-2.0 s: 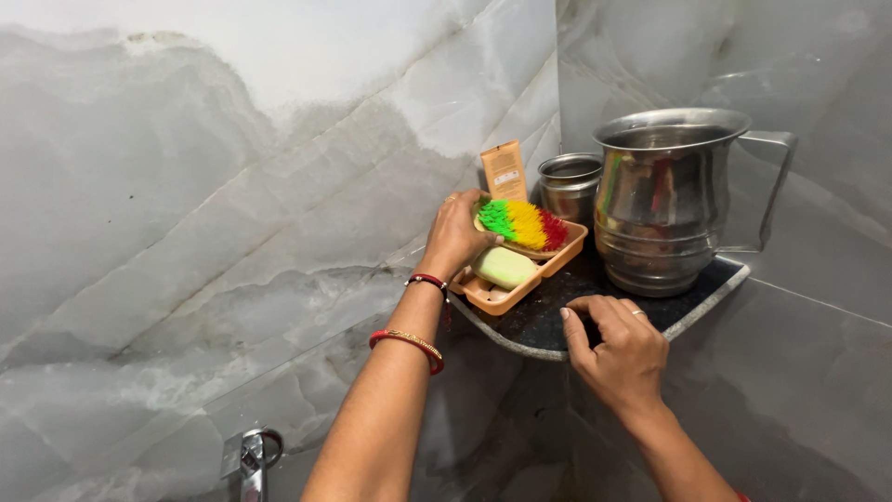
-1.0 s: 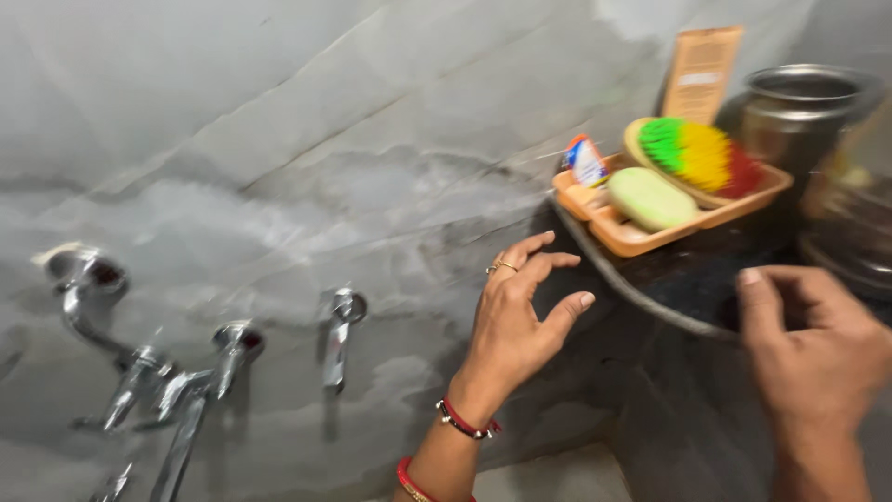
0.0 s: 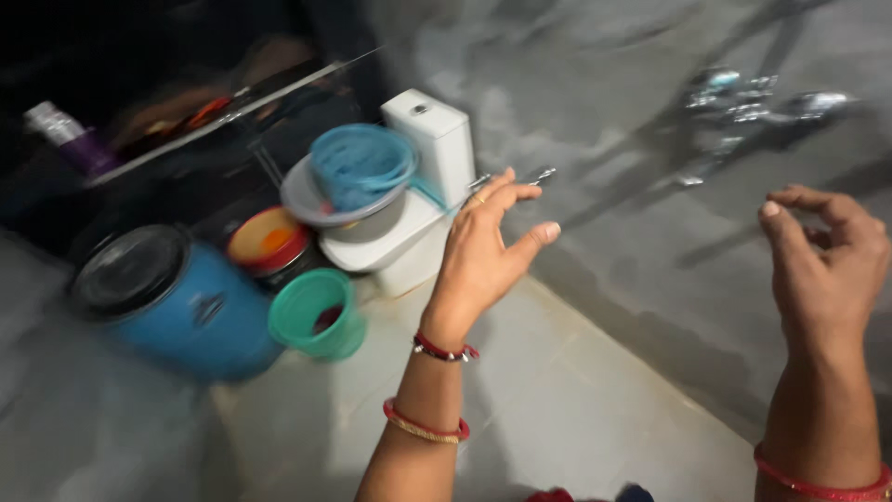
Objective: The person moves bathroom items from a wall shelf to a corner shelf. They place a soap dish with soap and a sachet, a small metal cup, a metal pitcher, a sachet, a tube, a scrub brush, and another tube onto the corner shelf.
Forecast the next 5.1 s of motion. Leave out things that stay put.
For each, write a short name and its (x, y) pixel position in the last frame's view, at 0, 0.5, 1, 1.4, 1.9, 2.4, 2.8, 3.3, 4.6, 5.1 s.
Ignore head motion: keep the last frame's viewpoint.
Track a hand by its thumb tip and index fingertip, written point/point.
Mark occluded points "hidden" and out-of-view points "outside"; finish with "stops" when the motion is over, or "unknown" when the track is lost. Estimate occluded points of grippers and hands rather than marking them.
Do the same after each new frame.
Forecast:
small tube with orange cap: hidden hidden (123, 103) (123, 103) (123, 103) (123, 103) (123, 103) (123, 103) (169, 89) (156, 98)
left hand: (554, 229)/(534, 190) (144, 263)/(124, 240) (13, 202)/outside outside outside outside (19, 96)/(14, 80) (78, 92)/(76, 79) (150, 89)/(146, 80) (135, 90)/(135, 94)
right hand: (770, 211)/(778, 201) (374, 183)/(380, 174) (260, 126)/(266, 127) (165, 108)/(174, 107) (105, 100)/(125, 100) (128, 90)/(145, 92) (129, 58)/(142, 62) (157, 60)/(175, 60) (194, 66)/(207, 70) (195, 75)/(208, 79)

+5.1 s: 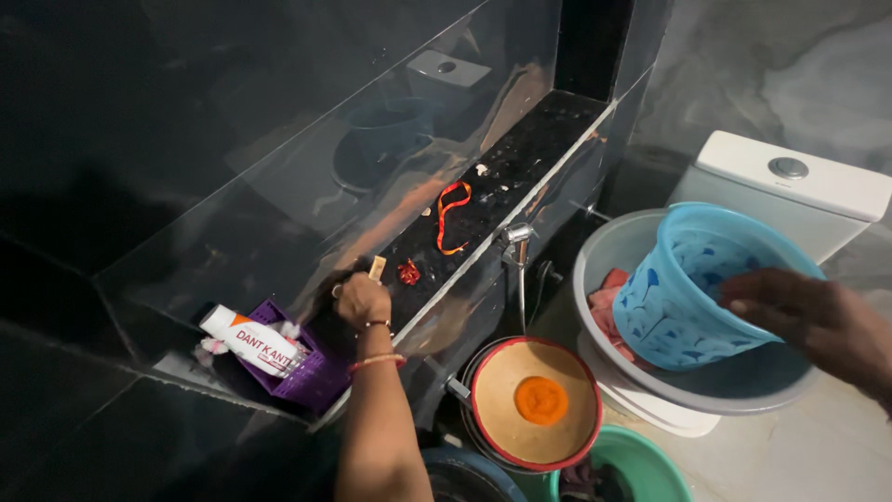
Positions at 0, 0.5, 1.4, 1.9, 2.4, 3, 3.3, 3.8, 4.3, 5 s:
small tube with orange cap: (376, 269) (620, 319) outside hidden hidden hidden hidden hidden hidden hidden
left hand: (377, 280)/(373, 283) (632, 317)/(621, 309) outside unknown
right hand: (735, 304)/(730, 297) (732, 377)/(712, 339) outside unknown

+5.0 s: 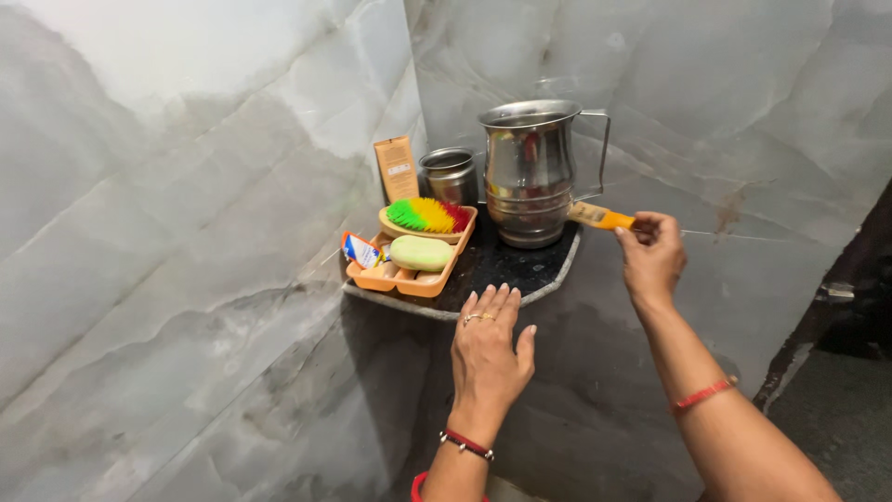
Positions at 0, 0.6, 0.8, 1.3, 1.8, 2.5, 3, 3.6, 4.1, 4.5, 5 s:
small tube with orange cap: (601, 216) (579, 214) (575, 213) (577, 215) (577, 215) hidden hidden hidden hidden hidden hidden
left hand: (528, 328)/(513, 292) (529, 329)/(514, 290) (528, 326)/(514, 288) (521, 317)/(507, 278) (534, 372)/(488, 318) unknown
right hand: (619, 227)/(638, 216) (586, 218)/(592, 207) (585, 221)/(587, 208) (615, 243)/(613, 231) (634, 308)/(624, 302) outside unknown

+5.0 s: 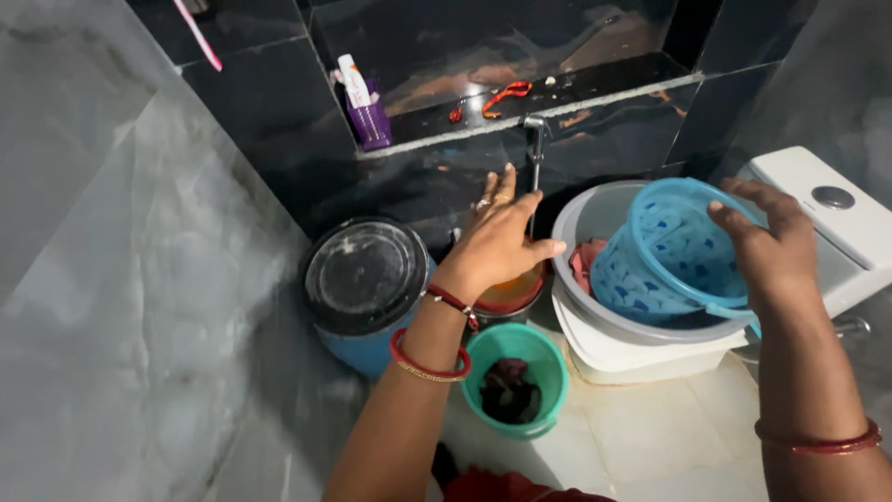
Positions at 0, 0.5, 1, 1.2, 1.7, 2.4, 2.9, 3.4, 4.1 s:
red-orange ribbon: (506, 96) (506, 96) (506, 96) (506, 96) (545, 101) (555, 71) (655, 200) (681, 358) hidden
left hand: (559, 251)/(535, 191) (538, 178)/(530, 138) (535, 152)/(525, 134) (539, 147)/(532, 132) (534, 137)/(532, 127) (555, 25)/(559, 20) (692, 93)/(726, 91) outside (716, 320)/(716, 329)
right hand: (715, 207)/(728, 188) (672, 142)/(680, 131) (647, 131)/(663, 124) (651, 138)/(668, 132) (649, 167)/(665, 167) (631, 150)/(641, 150) (697, 111)/(695, 102) outside (728, 367)/(721, 366)

